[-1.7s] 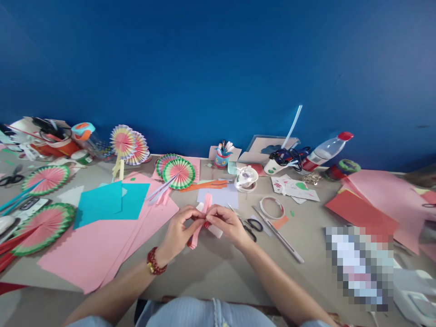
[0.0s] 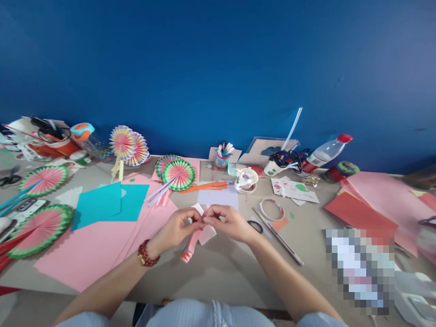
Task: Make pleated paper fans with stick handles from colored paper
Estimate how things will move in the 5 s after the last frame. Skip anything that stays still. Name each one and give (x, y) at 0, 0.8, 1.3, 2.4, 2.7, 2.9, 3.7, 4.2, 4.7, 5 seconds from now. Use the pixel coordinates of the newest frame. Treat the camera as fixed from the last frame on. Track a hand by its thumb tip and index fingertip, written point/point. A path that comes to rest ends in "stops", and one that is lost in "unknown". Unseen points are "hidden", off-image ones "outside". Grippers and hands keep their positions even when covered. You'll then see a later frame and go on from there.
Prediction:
pink pleated paper bundle: (196, 233) (201, 237) (202, 235) (204, 232) (205, 230) (204, 231) (205, 226) stops
left hand: (204, 223)/(201, 227) (204, 224)/(203, 230) (205, 223)/(200, 229) (205, 225)/(207, 229) (203, 224)/(209, 226) (203, 224)/(208, 225) (201, 222)/(206, 223) (197, 221)/(201, 222) (193, 224)/(198, 226) (193, 223)/(196, 228)
right hand: (205, 219)/(210, 226) (200, 218)/(207, 221) (208, 213)/(211, 215) (211, 225)/(207, 225) (209, 225)/(206, 226) (209, 224)/(207, 227) (208, 223)/(209, 225) (211, 221)/(215, 225) (213, 222)/(218, 227) (214, 224)/(218, 228)

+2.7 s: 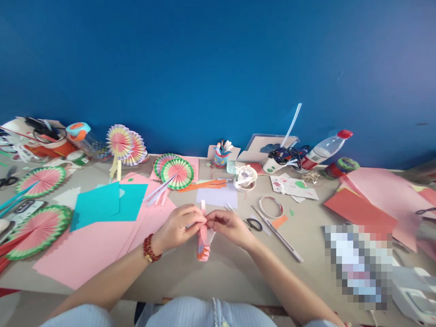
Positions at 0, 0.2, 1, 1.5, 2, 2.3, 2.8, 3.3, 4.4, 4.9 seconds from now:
pink pleated paper bundle: (203, 229) (203, 230) (204, 225) (202, 223) (201, 222) (201, 224) (200, 224) (201, 228) (199, 218) (200, 216)
left hand: (201, 223)/(207, 224) (201, 223)/(207, 224) (199, 221)/(205, 222) (196, 220)/(200, 221) (192, 223)/(196, 225) (191, 222)/(194, 227) (190, 221)/(192, 226) (197, 225)/(198, 229) (198, 216)/(201, 219) (201, 214)/(201, 217)
right hand: (207, 224)/(205, 225) (207, 223)/(206, 226) (206, 222)/(208, 224) (210, 219)/(214, 223) (212, 221)/(216, 226) (212, 222)/(217, 226) (211, 221)/(216, 227) (211, 221)/(214, 226) (204, 215)/(208, 219) (201, 219)/(205, 218)

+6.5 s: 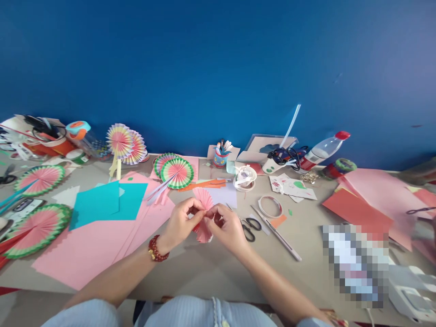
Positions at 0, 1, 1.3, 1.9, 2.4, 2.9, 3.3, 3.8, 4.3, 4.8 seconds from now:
pink pleated paper bundle: (204, 215) (207, 220) (208, 223) (209, 222) (209, 224) (211, 224) (212, 224) (209, 222) stops
left hand: (204, 210)/(203, 212) (207, 218)/(203, 219) (206, 220)/(202, 220) (209, 221)/(206, 222) (208, 222)/(206, 222) (208, 218)/(206, 219) (208, 214)/(208, 215) (210, 219)/(208, 216) (209, 220)/(207, 214) (204, 223)/(208, 215)
right hand: (208, 219)/(209, 220) (211, 219)/(211, 218) (216, 221)/(216, 227) (214, 219)/(209, 221) (214, 221)/(209, 224) stops

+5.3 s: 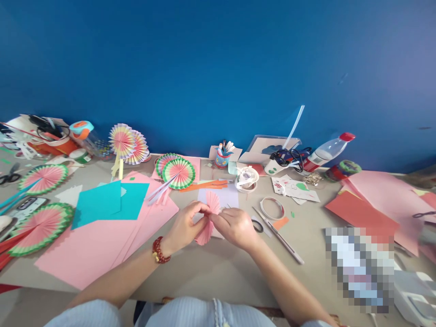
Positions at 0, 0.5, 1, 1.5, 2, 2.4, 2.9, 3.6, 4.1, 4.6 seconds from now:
left hand: (205, 216)/(211, 215) (204, 213)/(212, 213) (204, 215)/(214, 214) (205, 219)/(216, 212) (206, 218)/(217, 206) (208, 221)/(219, 206) (206, 214)/(212, 212) (202, 211)/(204, 218) (199, 212)/(199, 217) (198, 212)/(198, 218)
right hand: (217, 215)/(213, 220) (216, 216)/(213, 214) (214, 216)/(210, 213) (214, 216)/(210, 215) (216, 217)/(212, 218) (217, 217)/(215, 221) (218, 217)/(216, 218) (223, 216)/(220, 219) (223, 216)/(220, 220) (218, 217)/(221, 228)

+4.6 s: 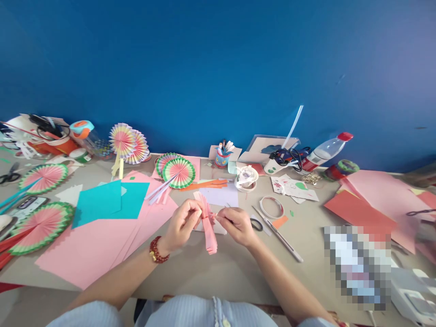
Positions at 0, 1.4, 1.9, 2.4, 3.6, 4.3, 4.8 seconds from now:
pink pleated paper bundle: (207, 218) (210, 220) (211, 226) (213, 226) (221, 224) (219, 219) (216, 221)
white card wound with red thread: (209, 224) (214, 225) (211, 226) (209, 227) hidden (225, 225) (223, 225)
left hand: (198, 211)/(198, 217) (212, 219)/(212, 221) (212, 217)/(209, 219) (214, 217)/(212, 219) (220, 219)/(224, 223) (214, 217)/(226, 218) (210, 221)/(221, 224)
right hand: (218, 216)/(221, 226) (220, 217)/(222, 222) (222, 209)/(219, 210) (220, 218)/(215, 220) (229, 222)/(223, 212) (225, 213)/(221, 210) (223, 218)/(221, 217)

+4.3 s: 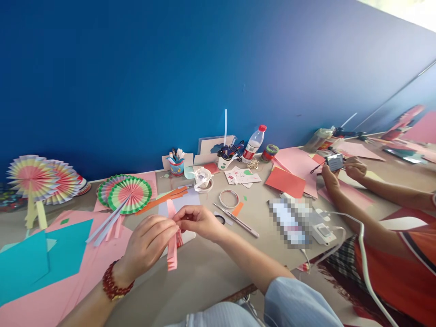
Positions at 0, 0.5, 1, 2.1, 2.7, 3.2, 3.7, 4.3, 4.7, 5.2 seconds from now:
pink pleated paper bundle: (172, 233) (170, 236) (170, 228) (178, 260) (174, 243) (165, 241) (162, 235) (166, 234) (170, 230) (169, 229)
white card wound with red thread: (179, 237) (177, 238) (177, 231) (175, 277) (174, 257) (169, 257) (166, 252) (167, 251) (167, 247) (170, 246)
left hand: (169, 233)/(179, 229) (165, 238)/(176, 237) (163, 231)/(175, 229) (168, 256)/(180, 257) (167, 237)/(174, 236) (160, 237)/(164, 236) (150, 235)/(152, 233) (152, 234)/(154, 234) (163, 227)/(163, 223) (168, 231)/(168, 232)
right hand: (176, 224)/(174, 222) (175, 231)/(175, 229) (177, 223)/(176, 222) (186, 250)/(184, 250) (181, 234)/(179, 236) (176, 232)/(173, 235) (179, 229)/(177, 232) (179, 228)/(179, 231) (180, 222)/(180, 225) (180, 224)/(180, 224)

